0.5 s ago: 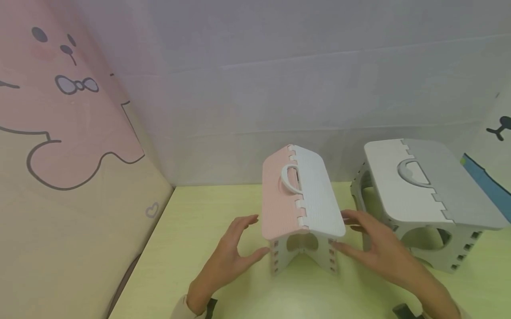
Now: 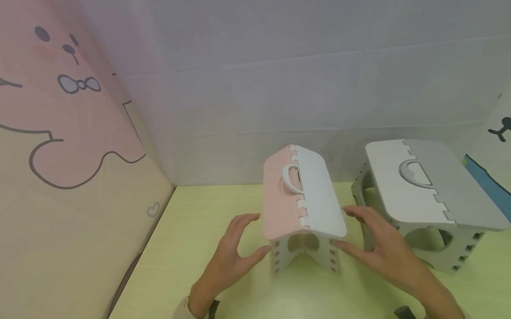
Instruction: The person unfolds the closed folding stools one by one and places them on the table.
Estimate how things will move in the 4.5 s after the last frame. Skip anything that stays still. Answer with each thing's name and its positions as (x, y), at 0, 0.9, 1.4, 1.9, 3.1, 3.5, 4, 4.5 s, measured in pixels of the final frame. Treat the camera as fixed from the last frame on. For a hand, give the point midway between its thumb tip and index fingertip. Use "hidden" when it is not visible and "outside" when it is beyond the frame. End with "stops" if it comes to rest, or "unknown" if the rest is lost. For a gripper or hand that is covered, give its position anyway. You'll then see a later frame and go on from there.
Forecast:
left hand: (263, 232) (271, 231) (277, 232) stops
right hand: (339, 227) (334, 231) stops

